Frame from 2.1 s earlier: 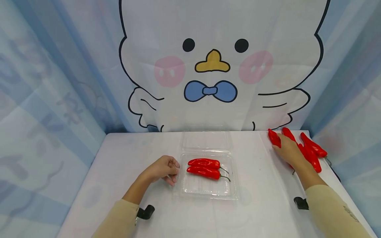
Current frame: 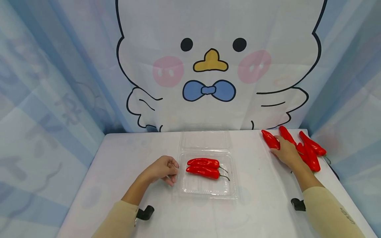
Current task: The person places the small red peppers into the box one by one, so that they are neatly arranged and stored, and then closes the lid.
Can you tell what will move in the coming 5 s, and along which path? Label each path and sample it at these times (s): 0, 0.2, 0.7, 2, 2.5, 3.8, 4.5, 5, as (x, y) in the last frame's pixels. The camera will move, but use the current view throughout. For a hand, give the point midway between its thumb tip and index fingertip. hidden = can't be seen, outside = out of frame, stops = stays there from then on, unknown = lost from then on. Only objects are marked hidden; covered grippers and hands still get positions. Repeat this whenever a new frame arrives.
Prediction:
small red pepper: (271, 141) (271, 141) (271, 142) (268, 141) (260, 144) (237, 152) (220, 160) (212, 166)
right hand: (273, 144) (273, 144) (272, 144) (269, 144) (262, 147) (240, 155) (224, 162) (217, 167)

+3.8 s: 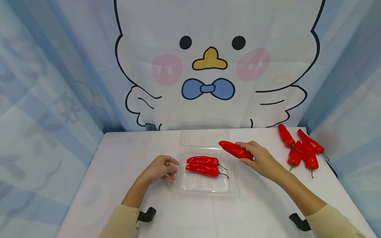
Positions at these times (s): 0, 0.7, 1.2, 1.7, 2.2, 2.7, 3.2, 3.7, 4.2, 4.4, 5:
small red pepper: (236, 150) (219, 159) (212, 164) (207, 169) (203, 171) (203, 173) (202, 176) stops
right hand: (239, 153) (223, 160) (216, 165) (211, 169) (207, 172) (207, 175) (206, 177) stops

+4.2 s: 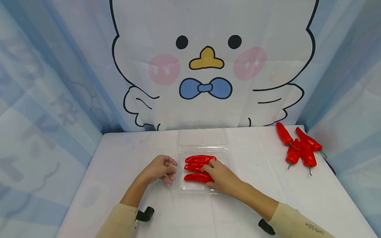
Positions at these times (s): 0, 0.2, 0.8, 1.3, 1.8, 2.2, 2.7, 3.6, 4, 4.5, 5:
right hand: (205, 178) (206, 178) (206, 179) (206, 179) (206, 178) (210, 174) (219, 167) (246, 154) (260, 151) (279, 148) (292, 151)

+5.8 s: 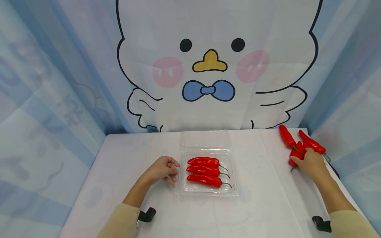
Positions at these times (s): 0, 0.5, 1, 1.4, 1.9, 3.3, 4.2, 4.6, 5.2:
small red pepper: (297, 154) (296, 156) (296, 159) (296, 159) (295, 158) (305, 144) (286, 135) (271, 135) (247, 142)
right hand: (301, 157) (299, 161) (298, 164) (298, 163) (299, 160) (305, 145) (287, 137) (271, 137) (249, 144)

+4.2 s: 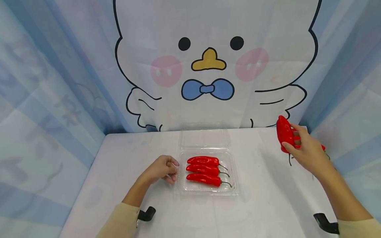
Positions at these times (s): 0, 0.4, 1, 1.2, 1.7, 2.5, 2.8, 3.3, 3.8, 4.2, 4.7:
small red pepper: (285, 134) (270, 134) (247, 142) (240, 145) (224, 157) (209, 177) (207, 180) (205, 183) (204, 185) stops
right hand: (286, 136) (271, 135) (249, 143) (242, 147) (225, 158) (209, 178) (208, 181) (207, 184) (206, 186) (205, 186) (211, 184)

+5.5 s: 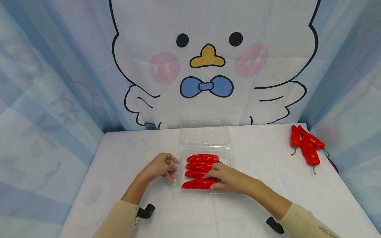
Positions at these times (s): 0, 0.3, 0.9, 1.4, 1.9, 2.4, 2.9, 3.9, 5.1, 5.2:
right hand: (208, 184) (208, 184) (212, 179) (225, 166) (242, 155) (261, 145) (278, 138) (295, 134) (292, 136) (291, 137)

